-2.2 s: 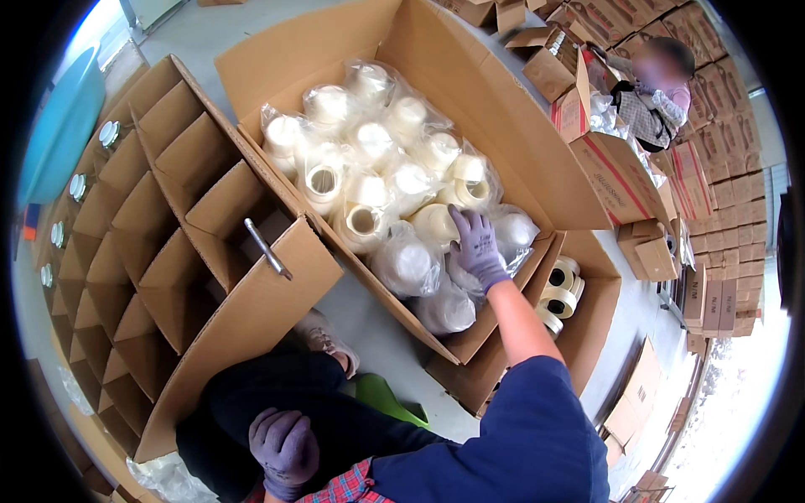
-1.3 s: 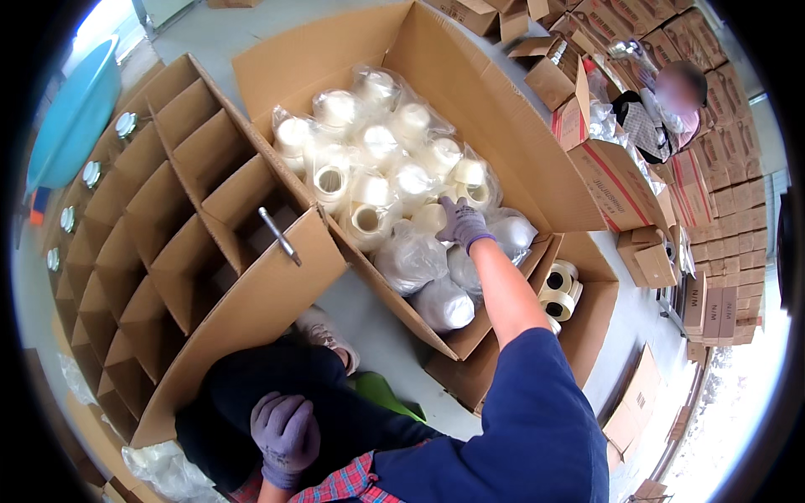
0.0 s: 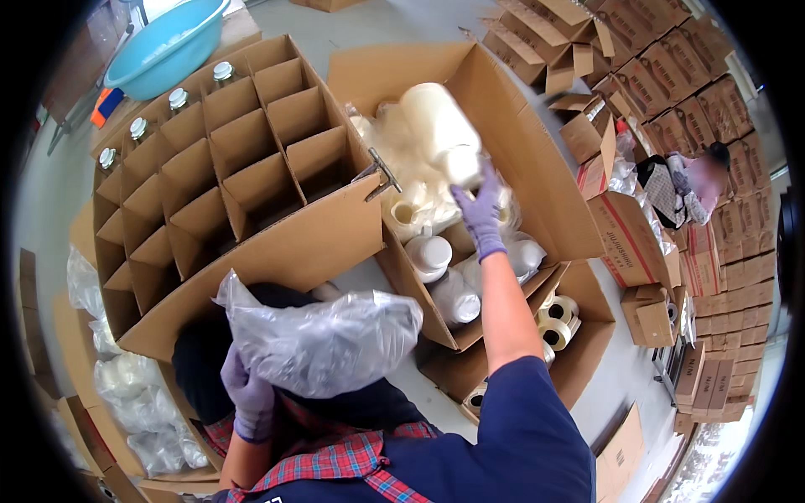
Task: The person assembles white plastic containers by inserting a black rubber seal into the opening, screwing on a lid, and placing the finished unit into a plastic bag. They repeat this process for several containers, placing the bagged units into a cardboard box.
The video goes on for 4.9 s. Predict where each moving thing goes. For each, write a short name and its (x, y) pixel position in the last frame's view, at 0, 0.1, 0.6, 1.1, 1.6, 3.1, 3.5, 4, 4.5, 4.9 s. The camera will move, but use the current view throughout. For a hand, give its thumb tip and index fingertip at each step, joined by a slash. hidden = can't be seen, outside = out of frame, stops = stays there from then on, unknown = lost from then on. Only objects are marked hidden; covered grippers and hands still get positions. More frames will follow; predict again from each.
cream thermos body with handle: (439, 124) (404, 155) stops
light grey thermos with handle: (429, 257) (429, 257) (453, 253) (275, 472) (232, 441) (232, 441) (232, 441) (357, 398) (477, 252) (432, 268)
clear plastic bag: (324, 340) (299, 361) (244, 366) (149, 290) (158, 254) (216, 344) (266, 371) (360, 365) (474, 248) (432, 267)
cream thermos cup cap: (460, 166) (418, 208) stops
left hand: (255, 354)/(250, 334) (230, 357)/(230, 339) (182, 376)/(167, 355) (91, 328)/(88, 293) (79, 309)/(84, 275) (202, 386)/(183, 361) (273, 482)/(259, 456) (318, 450)/(290, 404) (308, 370)/(317, 350) (309, 347)/(314, 334)
right hand: (461, 189)/(495, 169) (429, 226)/(449, 196) (480, 249)/(502, 212) (267, 434)/(209, 370) (153, 235)/(147, 207) (282, 380)/(264, 337) (407, 432)/(384, 416) (331, 383)/(297, 376) (491, 229)/(487, 220) (441, 251)/(442, 249)

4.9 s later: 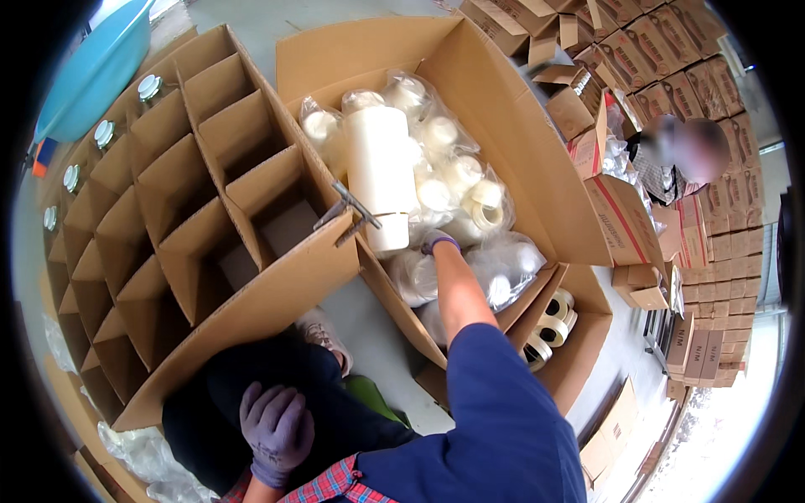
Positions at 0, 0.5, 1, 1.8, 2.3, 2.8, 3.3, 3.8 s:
cream thermos body with handle: (380, 161) (374, 157) (504, 207) (160, 469) (195, 502) outside (382, 475) (368, 467)
silver glass thermos liner: (151, 89) (151, 89) (151, 89) (174, 86) (42, 322) (191, 423) hidden hidden
cream thermos cup cap: (387, 231) (383, 229) (494, 332) hidden hidden outside outside outside
left hand: (298, 413)/(300, 403) (298, 411)/(301, 401) (276, 448)/(264, 441) (218, 477)/(204, 472) (80, 395)/(84, 324) (218, 467)/(165, 424) outside/(284, 484) (270, 498)/(268, 478)
right hand: (424, 249)/(425, 246) (416, 176)/(417, 178) (545, 212)/(541, 211) (158, 104)/(168, 74) unknown

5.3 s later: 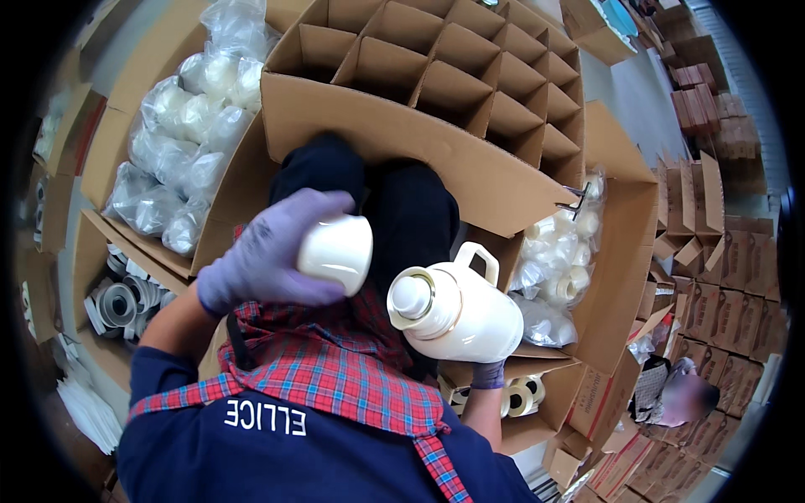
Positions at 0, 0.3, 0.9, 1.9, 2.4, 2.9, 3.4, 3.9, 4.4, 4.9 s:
cream thermos body with handle: (468, 314) (461, 318) (432, 269) (367, 244) (336, 218) (379, 280) (379, 280) (379, 280) (368, 254) (371, 258)
cream thermos cup cap: (335, 254) (361, 266) (344, 306) (342, 342) (311, 320) (347, 342) (347, 342) (347, 342) hidden hidden
cream threaded base with black center: hidden hidden hidden hidden (417, 394) (562, 364) (400, 219) (399, 131) (397, 152) (402, 159)
left hand: (337, 302)/(355, 223) (367, 249)/(371, 240) (351, 280)/(351, 249) (260, 170)/(267, 127) (314, 127)/(329, 121) (410, 427)/(459, 318) (389, 323)/(385, 187) (390, 235)/(367, 85) (353, 167)/(405, 128) (369, 170)/(407, 140)
right hand: (490, 310)/(493, 295) (510, 323)/(515, 303) (476, 286)/(496, 221) (571, 297)/(588, 285) (421, 389)/(438, 394) (541, 396)/(568, 382) (471, 257)/(508, 191) (414, 196)/(475, 109) (458, 162)/(442, 132) (458, 190)/(430, 155)

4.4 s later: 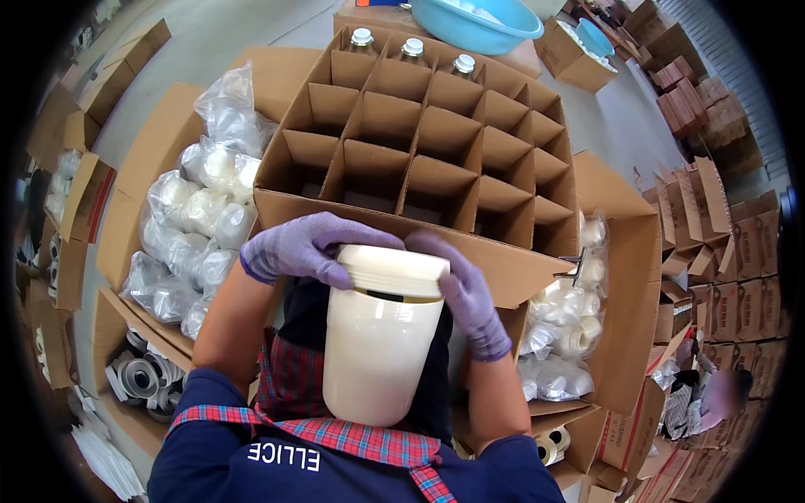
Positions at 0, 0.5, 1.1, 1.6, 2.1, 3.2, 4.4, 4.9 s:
cream thermos body with handle: (377, 352) (380, 355) (380, 355) (373, 356) (379, 347) (384, 349) (390, 375) (408, 410)
cream threaded base with black center: (392, 269) (397, 278) (395, 288) (388, 286) (395, 276) (412, 284) (438, 349) (469, 417)
left hand: (352, 295)/(398, 245) (366, 297)/(399, 262) (352, 304)/(390, 280) (362, 288)/(375, 265) (342, 250)/(363, 233) (376, 269)/(401, 269) (380, 281)/(402, 264) (400, 370)/(409, 365)
right hand: (450, 272)/(435, 237) (452, 300)/(424, 266) (444, 306)/(421, 279) (441, 315)/(411, 301) (432, 334)/(421, 276) (451, 303)/(433, 261) (486, 387)/(464, 356) (592, 256)/(583, 262)

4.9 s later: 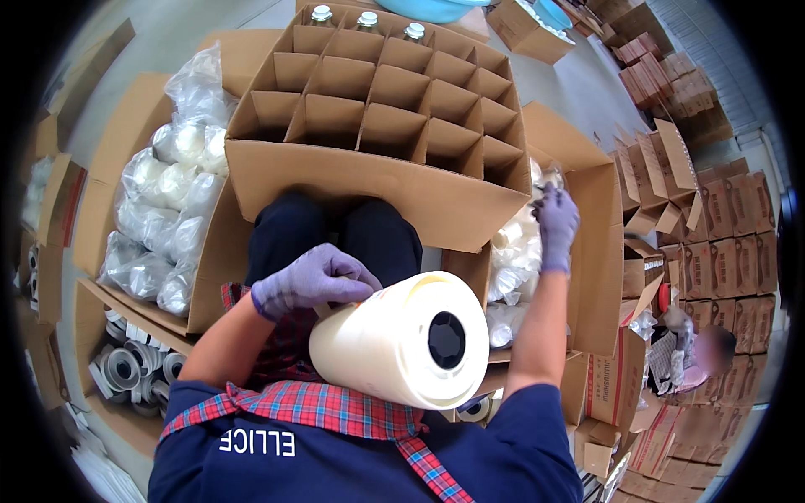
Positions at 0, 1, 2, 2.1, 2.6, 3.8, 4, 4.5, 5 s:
cream thermos body with handle: (381, 343) (381, 349) (369, 311) (357, 304) (334, 261) (339, 292) stops
cream thermos cup cap: hidden hidden (453, 243) (430, 237) (391, 211) (354, 195) stops
metal T-handle wrench: (543, 199) (454, 345) (507, 187) stops
clear plastic bag: (197, 83) (197, 83) (197, 83) (197, 83) (200, 89) (347, 90) (331, 148) (317, 211) (338, 281)
left hand: (366, 294)/(375, 292) (350, 389)/(320, 361) (397, 338)/(371, 316) (384, 333)/(359, 312) (214, 136)/(208, 128) (270, 104)/(226, 52) (278, 147)/(270, 114) (282, 273)/(265, 247) (259, 374)/(267, 351)
right hand: (542, 185)/(535, 194) (439, 354)/(450, 339) (483, 262)/(482, 205) (460, 251)/(457, 201) (418, 207)/(418, 200) (442, 88)/(454, 69) (409, 149)/(413, 132) (388, 263)/(392, 251) (421, 373)/(405, 358)

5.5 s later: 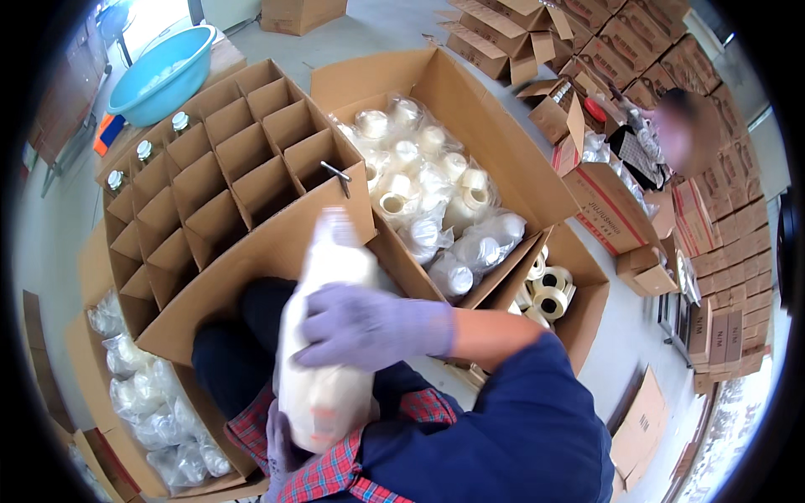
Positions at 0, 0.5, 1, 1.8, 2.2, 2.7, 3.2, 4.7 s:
cream thermos body with handle: (327, 365) (304, 349) (152, 455) (150, 301) (129, 301) stops
cream thermos cup cap: (340, 267) (196, 332) (93, 382) (143, 291) (122, 291) (122, 291) (122, 291) hidden
clear plastic bag: (330, 329) (286, 342) (141, 434) (148, 298) (126, 300) stops
clear plastic bag: (119, 365) (119, 365) (119, 365) (119, 365) (120, 361) (161, 431) (163, 441) (163, 441)
light grey thermos with handle: (121, 365) (121, 365) (121, 365) (121, 365) (121, 365) (121, 365) (134, 384) (241, 340)
left hand: (326, 441)/(287, 406) (342, 401)/(329, 358) (138, 431)/(127, 423) (162, 315)/(158, 312) (104, 353)/(100, 353) (161, 414)/(157, 409) (135, 356)/(132, 356) (206, 336)/(206, 316)
right hand: (331, 362)/(305, 359) (397, 341)/(377, 307) (168, 374)/(134, 336) (264, 323)/(254, 316) (269, 326)/(261, 318) (261, 322)/(255, 316) (268, 326)/(257, 318) (174, 136)/(179, 114)

